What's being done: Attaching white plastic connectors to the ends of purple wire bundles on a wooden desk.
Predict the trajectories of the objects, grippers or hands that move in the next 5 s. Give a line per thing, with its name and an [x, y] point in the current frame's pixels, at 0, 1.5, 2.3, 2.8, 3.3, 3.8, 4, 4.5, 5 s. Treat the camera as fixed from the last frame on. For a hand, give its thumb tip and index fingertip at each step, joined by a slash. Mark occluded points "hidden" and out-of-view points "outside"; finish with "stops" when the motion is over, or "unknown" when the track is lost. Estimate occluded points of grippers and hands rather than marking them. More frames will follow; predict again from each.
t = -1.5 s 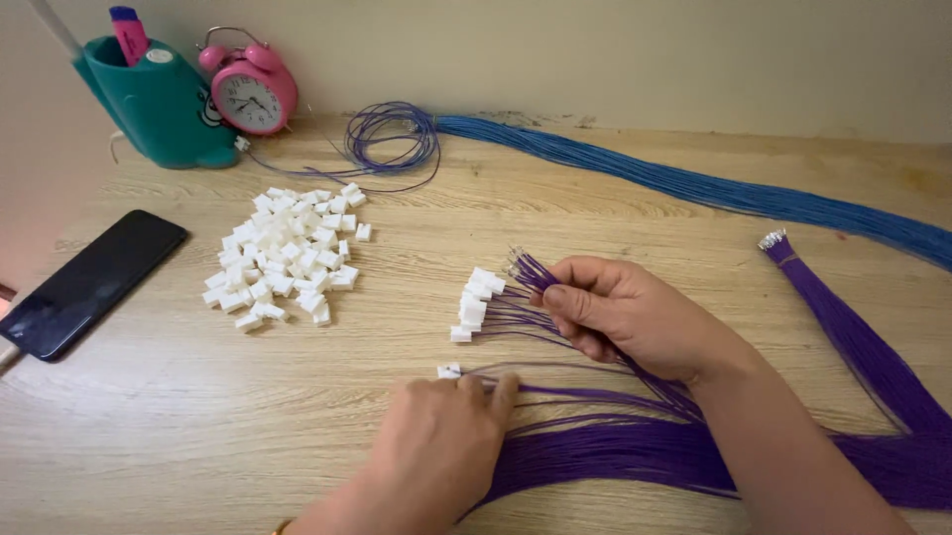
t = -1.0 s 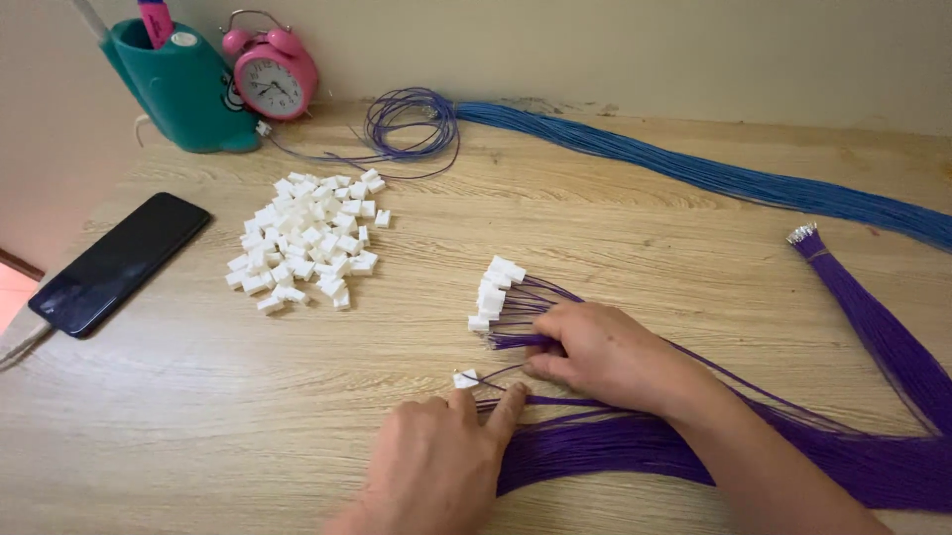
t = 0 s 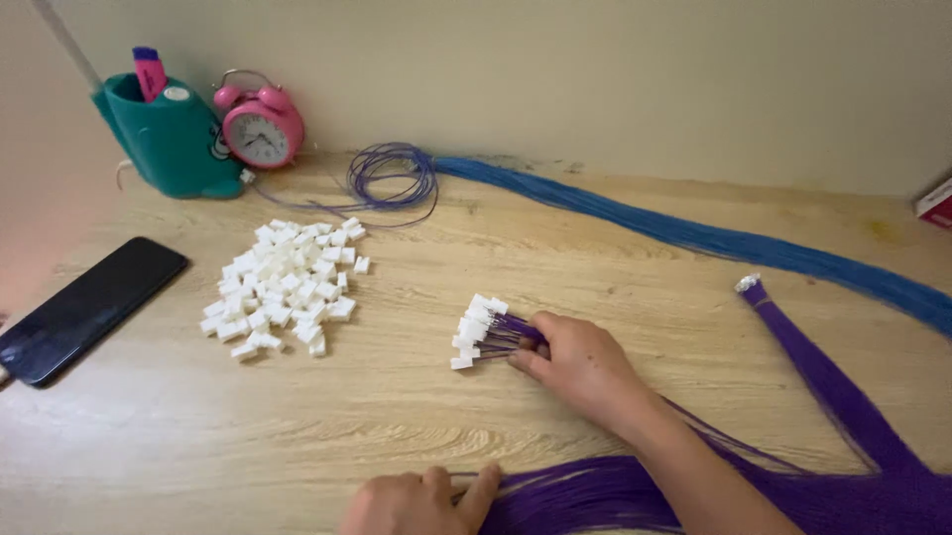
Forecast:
small bunch of purple wires: [527, 331] [587, 292] [596, 288] [590, 286] [608, 278] [613, 281] [611, 281] [602, 289] [600, 292]
left hand: [466, 513]/[494, 469] [534, 291]/[545, 294] [541, 293]/[547, 292] [537, 291]/[544, 288] [528, 292]/[542, 267] [527, 293]/[542, 277] [527, 293]/[543, 277] [530, 293]/[545, 279] [534, 292]/[545, 279]
right hand: [515, 357]/[537, 351] [561, 292]/[557, 302] [556, 290]/[561, 290] [565, 292]/[568, 298] [579, 282]/[580, 288] [579, 293]/[585, 291] [578, 294]/[583, 293] [569, 296]/[573, 298] [567, 301]/[571, 298]

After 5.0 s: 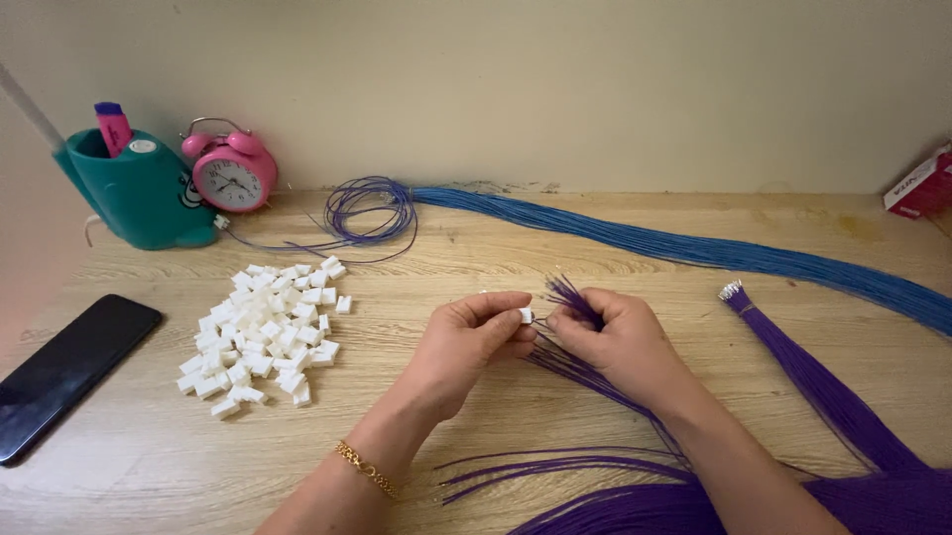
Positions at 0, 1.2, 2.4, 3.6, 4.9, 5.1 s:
small bunch of purple wires: [583, 311] [573, 312] [587, 280] [571, 311] [589, 304] [586, 305]
white plastic connector: [344, 305] [344, 305] hidden [515, 308] stops
left hand: [519, 316]/[529, 301] [522, 316]/[529, 302] [388, 280]/[395, 265] [511, 306]/[515, 305] [518, 322]/[521, 290] [516, 309]/[516, 294]
right hand: [552, 322]/[555, 319] [545, 320]/[548, 321] [575, 281]/[564, 296] [546, 313]/[544, 312] [558, 315]/[561, 312] [554, 315]/[559, 314]

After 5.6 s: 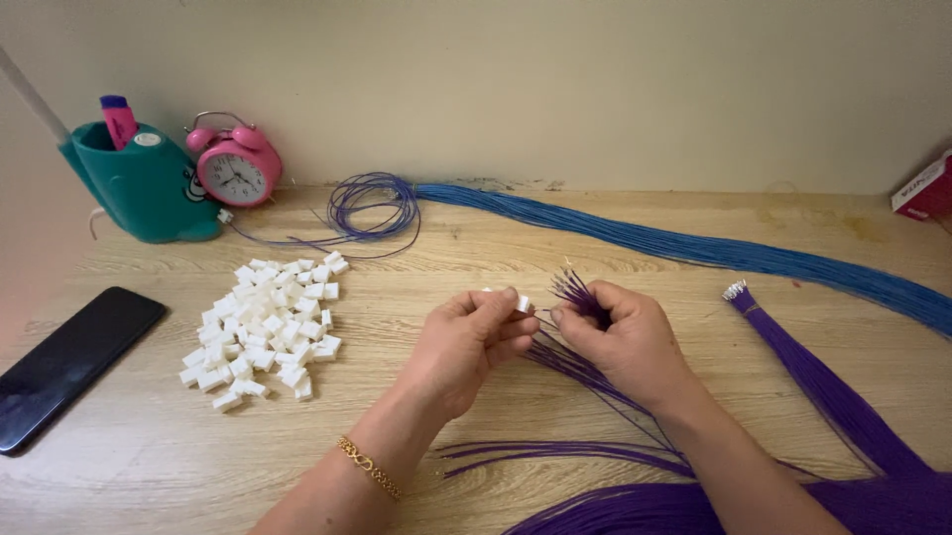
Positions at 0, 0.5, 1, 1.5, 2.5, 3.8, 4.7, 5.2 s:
small bunch of purple wires: [589, 306] [578, 308] [571, 306] [584, 287] [592, 282] [580, 314] [579, 308] [586, 301]
white plastic connector: [338, 266] [338, 266] [338, 266] [338, 266] [369, 247] [513, 300] [529, 321] [519, 313]
left hand: [515, 290]/[506, 308] [518, 293]/[506, 310] [524, 298]/[513, 313] [481, 289]/[477, 272] [384, 262]/[380, 239] [499, 295]/[505, 289] [522, 312]/[529, 321] [512, 313]/[514, 303]
right hand: [558, 315]/[563, 315] [552, 320]/[560, 321] [545, 316]/[548, 316] [567, 284]/[559, 303] [572, 287]/[567, 293] [550, 325]/[558, 329] [548, 320]/[560, 335] [557, 317]/[562, 326]

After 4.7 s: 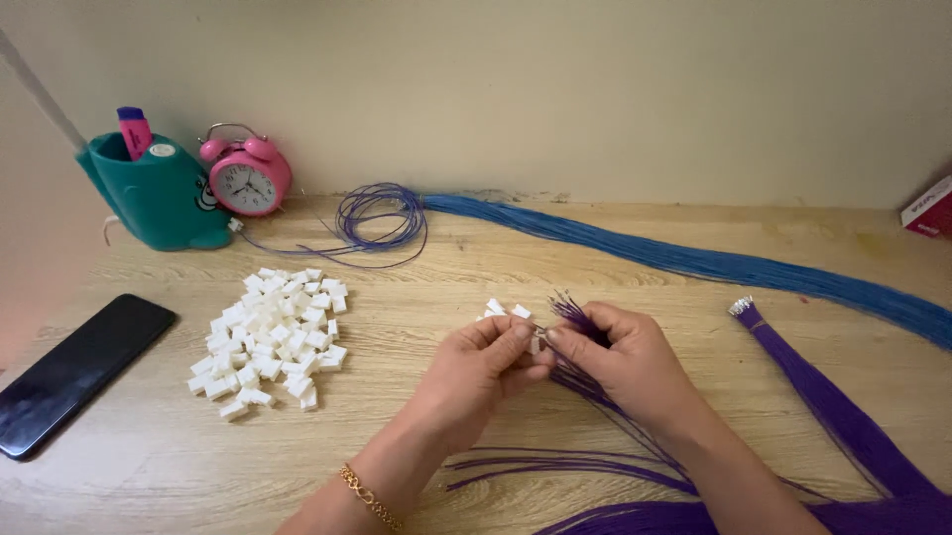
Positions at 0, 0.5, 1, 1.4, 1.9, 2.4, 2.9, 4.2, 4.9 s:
white plastic connector: [534, 339] [524, 329] [528, 329] [531, 332] [529, 330] [534, 333] hidden hidden [510, 327]
left hand: [527, 327]/[534, 336] [517, 327]/[519, 317] [516, 328]/[521, 317] [519, 330]/[521, 319] [520, 329]/[521, 319] [530, 334]/[529, 323] [511, 318]/[503, 294] [497, 321]/[502, 299] [500, 316]/[505, 289]
right hand: [553, 335]/[565, 351] [562, 332]/[567, 341] [559, 340]/[566, 347] [556, 338]/[564, 344] [555, 335]/[563, 345] [552, 336]/[561, 347] [561, 315]/[554, 324] [556, 323]/[557, 326] [557, 331]/[556, 327]

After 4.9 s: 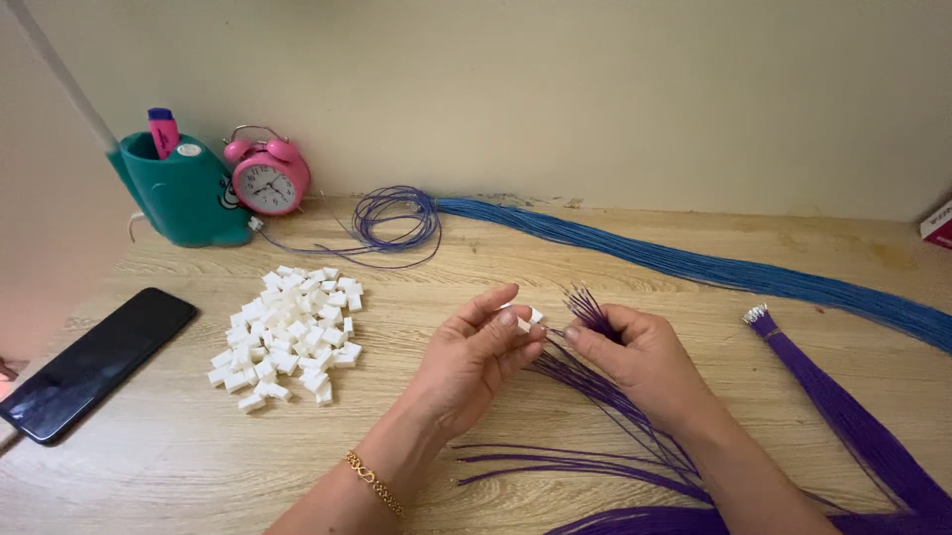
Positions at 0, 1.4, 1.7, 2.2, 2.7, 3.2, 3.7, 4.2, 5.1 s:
small bunch of purple wires: [598, 322] [602, 318] [595, 325] [586, 326] [578, 328] [579, 327] [577, 319] [565, 326] [578, 330]
left hand: [512, 316]/[517, 289] [522, 337]/[511, 285] [525, 337]/[513, 288] [528, 338]/[515, 294] [527, 336]/[513, 296] [531, 332]/[513, 299] [520, 328]/[521, 296] [533, 320]/[538, 320] [536, 330]/[538, 331]
right hand: [568, 332]/[567, 328] [575, 339]/[577, 336] [572, 338]/[574, 339] [559, 335]/[559, 333] [549, 335]/[550, 337] [551, 338]/[552, 347] [559, 318]/[550, 326] [551, 334]/[540, 340] [549, 331]/[550, 340]

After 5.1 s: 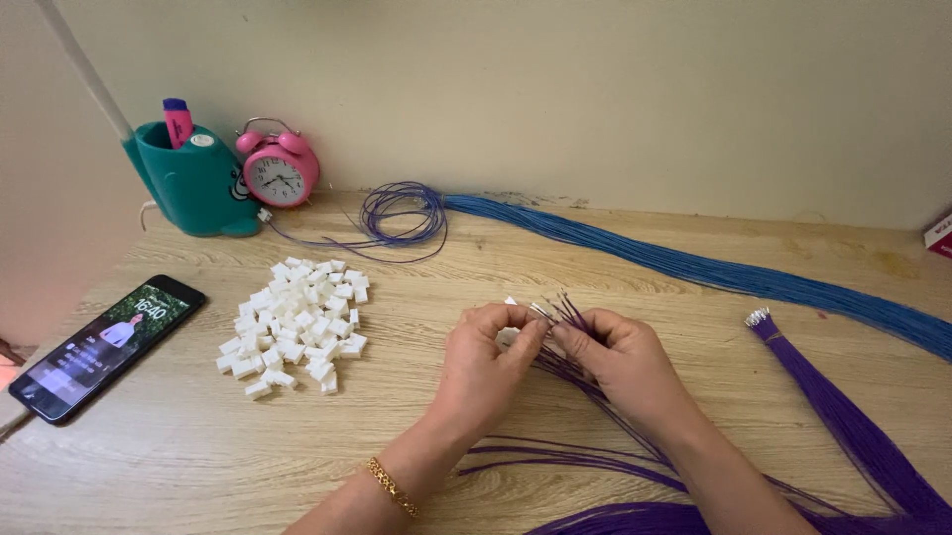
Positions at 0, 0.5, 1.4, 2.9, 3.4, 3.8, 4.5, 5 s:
small bunch of purple wires: [583, 327] [600, 320] [603, 316] [601, 323] [600, 323] [600, 324] [600, 313] hidden
left hand: [542, 325]/[543, 327] [419, 302]/[423, 284] [426, 299]/[424, 290] [526, 313]/[530, 299] [524, 310]/[521, 311] [527, 311]/[522, 316] [542, 314]/[538, 307] unknown
right hand: [554, 328]/[555, 336] [571, 327]/[569, 329] [570, 320]/[573, 318] [569, 340]/[575, 336] [570, 340]/[576, 338] [570, 340]/[575, 337] [531, 340]/[538, 341] unknown

